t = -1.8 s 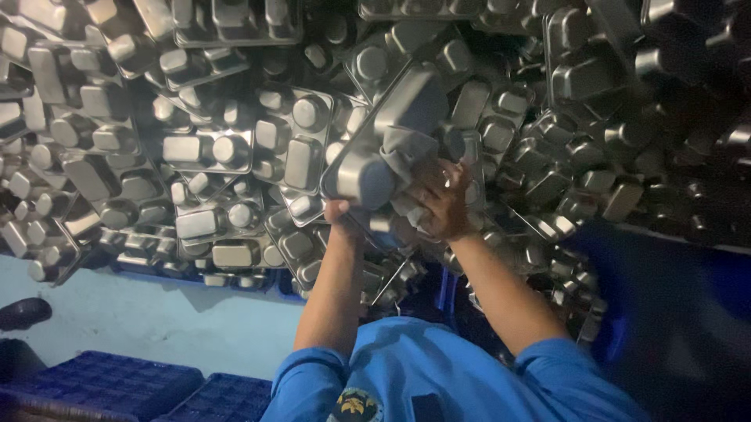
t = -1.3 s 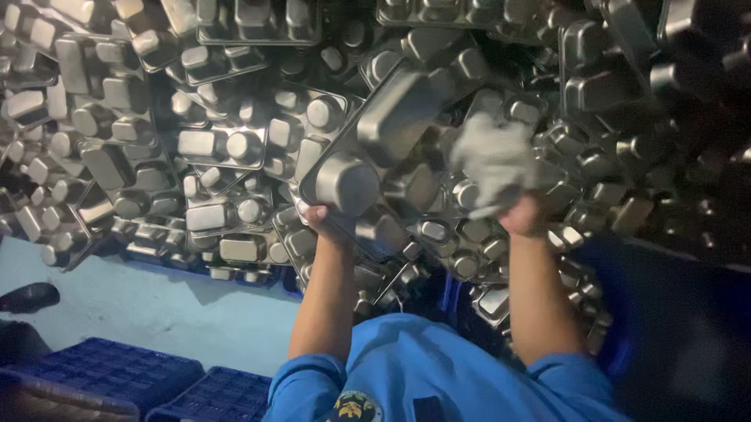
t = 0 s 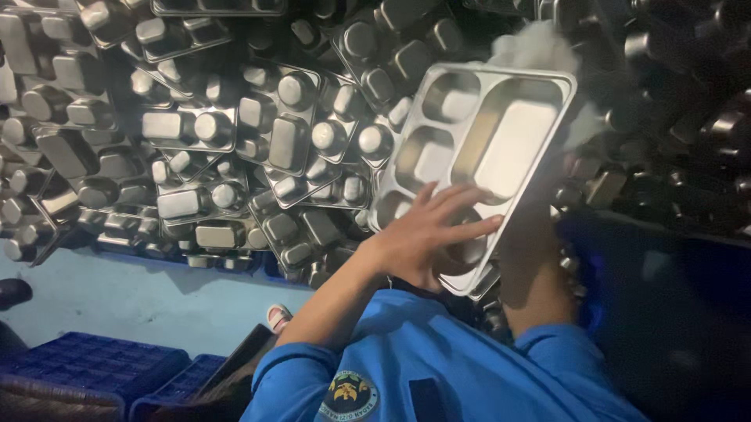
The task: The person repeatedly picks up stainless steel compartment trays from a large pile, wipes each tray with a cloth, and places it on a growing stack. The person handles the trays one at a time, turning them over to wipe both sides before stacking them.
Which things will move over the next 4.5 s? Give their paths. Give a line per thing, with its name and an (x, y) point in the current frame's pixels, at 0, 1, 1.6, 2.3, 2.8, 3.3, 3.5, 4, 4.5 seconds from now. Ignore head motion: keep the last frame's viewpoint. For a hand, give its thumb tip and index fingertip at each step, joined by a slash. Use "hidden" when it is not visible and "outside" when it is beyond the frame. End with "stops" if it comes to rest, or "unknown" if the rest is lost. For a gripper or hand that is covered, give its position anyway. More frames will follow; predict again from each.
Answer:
grey wiping cloth: (540, 59) (520, 182) (348, 189) (418, 192) (397, 200) (346, 259) (311, 342) (137, 340) outside
steel compartment tray: (475, 176) (419, 128) (402, 138) (392, 176) (381, 171) (316, 215) (316, 242) outside outside
left hand: (431, 295)/(494, 223) (326, 181)/(347, 154) (306, 197)/(320, 145) (338, 210)/(349, 179) (309, 220)/(323, 183) (281, 277)/(272, 241) (274, 326)/(271, 278) outside outside
right hand: (514, 166)/(508, 136) (506, 169)/(526, 163) (350, 203)/(345, 175) (408, 195)/(406, 176) (400, 186)/(410, 161) (346, 276)/(327, 261) (288, 332)/(273, 311) (135, 316)/(116, 320) outside

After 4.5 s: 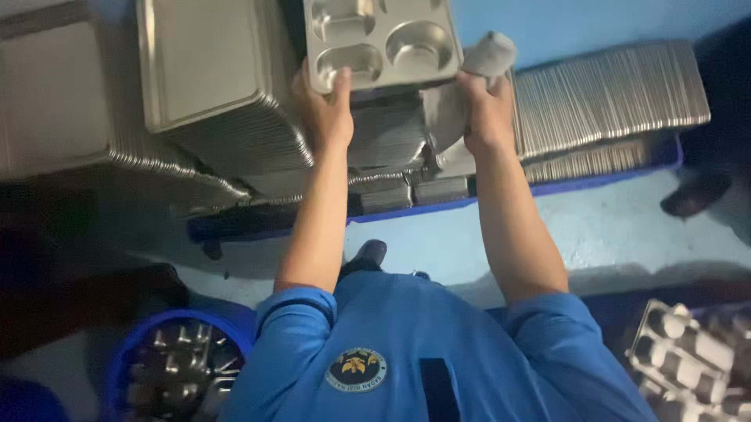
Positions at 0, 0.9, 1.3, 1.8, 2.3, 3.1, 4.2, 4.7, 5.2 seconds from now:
grey wiping cloth: (469, 88) (606, 259) (631, 370) outside (556, 377) (620, 404) outside outside outside
steel compartment tray: (381, 18) (392, 162) stops
steel compartment tray: hidden hidden hidden (622, 358) (621, 361) (681, 398) outside outside outside
left hand: (345, 80)/(312, 66) (587, 278)/(614, 263) (597, 376)/(617, 374) (583, 355)/(590, 343) (604, 352)/(611, 342) (643, 410)/(652, 404) outside outside outside
right hand: (471, 90)/(473, 77) (611, 309)/(599, 292) (617, 386)/(609, 373) (573, 418)/(576, 416) (548, 381)/(551, 378) (612, 390)/(617, 398) (702, 419)/outside outside outside

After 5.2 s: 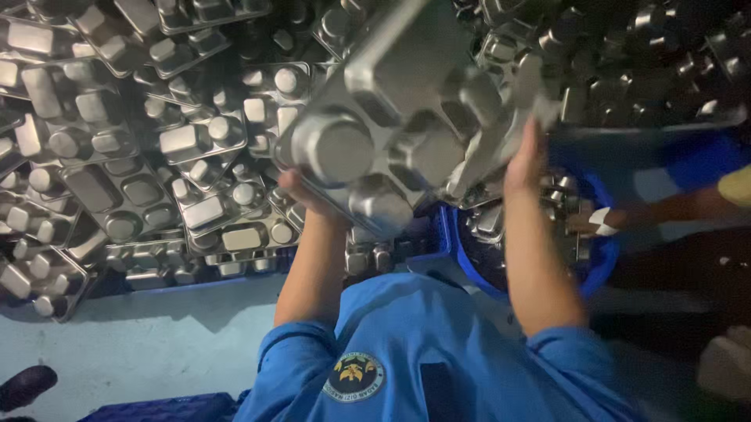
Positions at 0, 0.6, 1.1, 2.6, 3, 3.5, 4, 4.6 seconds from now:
grey wiping cloth: (507, 135) (530, 124) (471, 95) (409, 122) (294, 220) (174, 383) outside (314, 250)
steel compartment tray: (393, 117) (390, 119) (419, 166) (366, 181) (255, 215) outside outside hidden
left hand: (283, 171)/(321, 115) (310, 158)/(331, 118) (384, 238)/(402, 141) (324, 224)/(331, 183) (246, 268)/(228, 236) outside outside (307, 245)/(300, 233)
right hand: (529, 121)/(511, 104) (565, 120)/(540, 101) (478, 77)/(496, 47) (389, 168)/(403, 143) (283, 274)/(278, 265) (139, 357)/(136, 341) outside (348, 224)/(345, 209)

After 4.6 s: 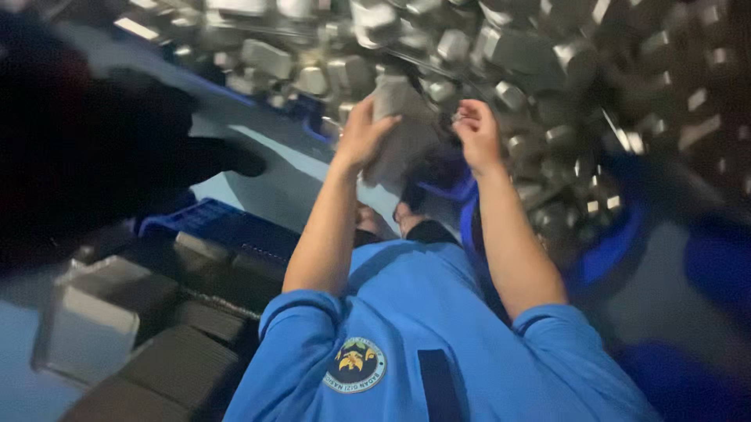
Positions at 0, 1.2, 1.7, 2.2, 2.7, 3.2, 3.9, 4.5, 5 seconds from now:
grey wiping cloth: (399, 129) (522, 103) (490, 94) (513, 61) (602, 20) (568, 33) (494, 70) (460, 103) (462, 144)
steel compartment tray: outside outside outside outside outside (520, 88) (569, 61) (585, 20) (596, 0)
left hand: (397, 120)/(393, 99) (473, 38)/(458, 33) (434, 9)/outside (459, 23)/outside (474, 71)/outside (466, 57)/(475, 22) (447, 59)/(496, 59) (428, 38)/(468, 35) (419, 13)/(454, 8)
right hand: (451, 122)/(454, 100) (517, 124)/(522, 103) (493, 114)/(494, 88) (526, 77)/(527, 48) outside (558, 36)/(553, 21) (449, 120)/(498, 66) (427, 150)/(455, 103) (469, 135)/(504, 104)

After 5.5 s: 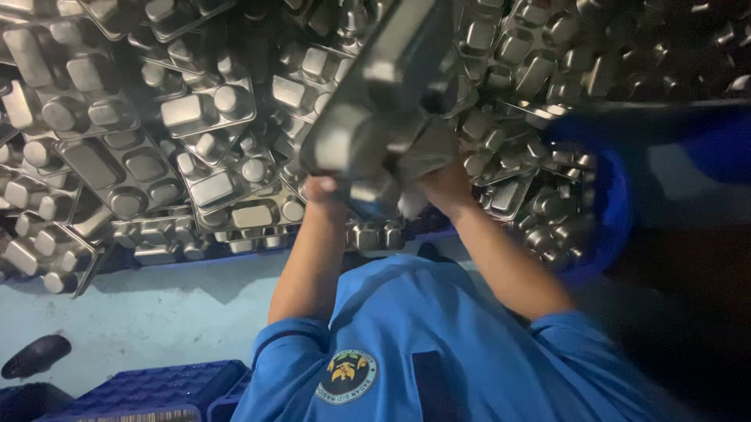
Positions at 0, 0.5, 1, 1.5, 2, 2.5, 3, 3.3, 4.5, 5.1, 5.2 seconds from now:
grey wiping cloth: (428, 158) (471, 123) (440, 104) (478, 163) (467, 102) (484, 141) (514, 103) (473, 85) (408, 134) (370, 218) (383, 213)
steel compartment tray: (385, 100) (396, 123) (405, 169) (368, 146) (389, 98) (407, 88) (400, 107) (394, 114) (390, 101) (353, 89) (371, 92)
left hand: (325, 175)/(341, 111) (315, 195)/(344, 131) (377, 226)/(402, 163) (301, 209)/(315, 143) (418, 209)/(434, 132) (328, 155)/(348, 127) (333, 176)/(344, 136) (329, 180)/(339, 143) (314, 157)/(331, 128) (345, 166)/(323, 114) (364, 168)/(335, 116)
right hand: (400, 166)/(411, 138) (456, 109)/(469, 86) (409, 159)/(432, 93) (489, 61)/(479, 53) (471, 145)/(430, 142) (447, 135)/(466, 127) (450, 109)/(463, 77) (441, 122)/(435, 111) (416, 189)/(407, 145) (368, 173)/(361, 141) (372, 165)/(353, 133)

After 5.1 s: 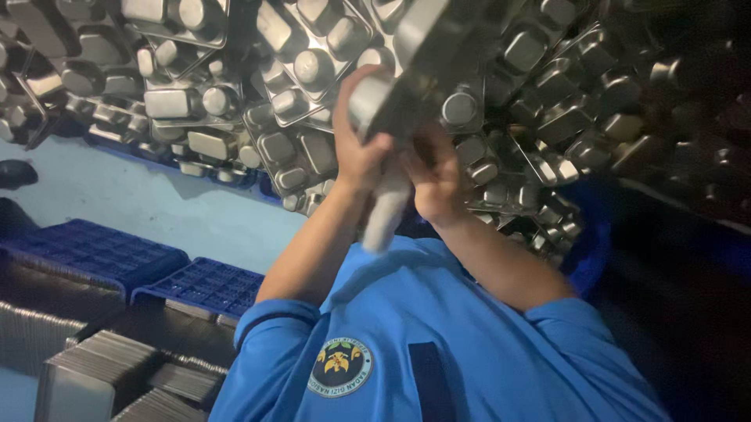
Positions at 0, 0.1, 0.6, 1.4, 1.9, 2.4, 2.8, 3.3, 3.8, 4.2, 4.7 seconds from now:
grey wiping cloth: (390, 205) (407, 205) (382, 168) (476, 129) (510, 114) (584, 59) (586, 53) (466, 138) (478, 121) (402, 162) (412, 182)
steel compartment tray: (422, 64) (440, 76) (447, 67) (500, 112) (486, 117) (478, 128) (489, 121) (439, 97) (423, 102) (417, 63) (298, 81)
left hand: (388, 144)/(377, 79) (405, 152)/(388, 86) (363, 117)/(381, 90) (400, 140)/(421, 103) (405, 141)/(424, 98) (419, 159)/(433, 104) (430, 165)/(435, 108) (365, 141)/(378, 99) (356, 151)/(358, 96) (376, 145)/(367, 90) (260, 167)/(276, 138)
right hand: (405, 159)/(406, 122) (416, 153)/(404, 112) (377, 204)/(377, 120) (460, 156)/(503, 100) (492, 132)/(523, 98) (537, 90)/(593, 57) (559, 79)/(590, 54) (503, 126)/(496, 108) (472, 122)/(477, 91) (374, 199)/(391, 148) (412, 159)/(405, 163)

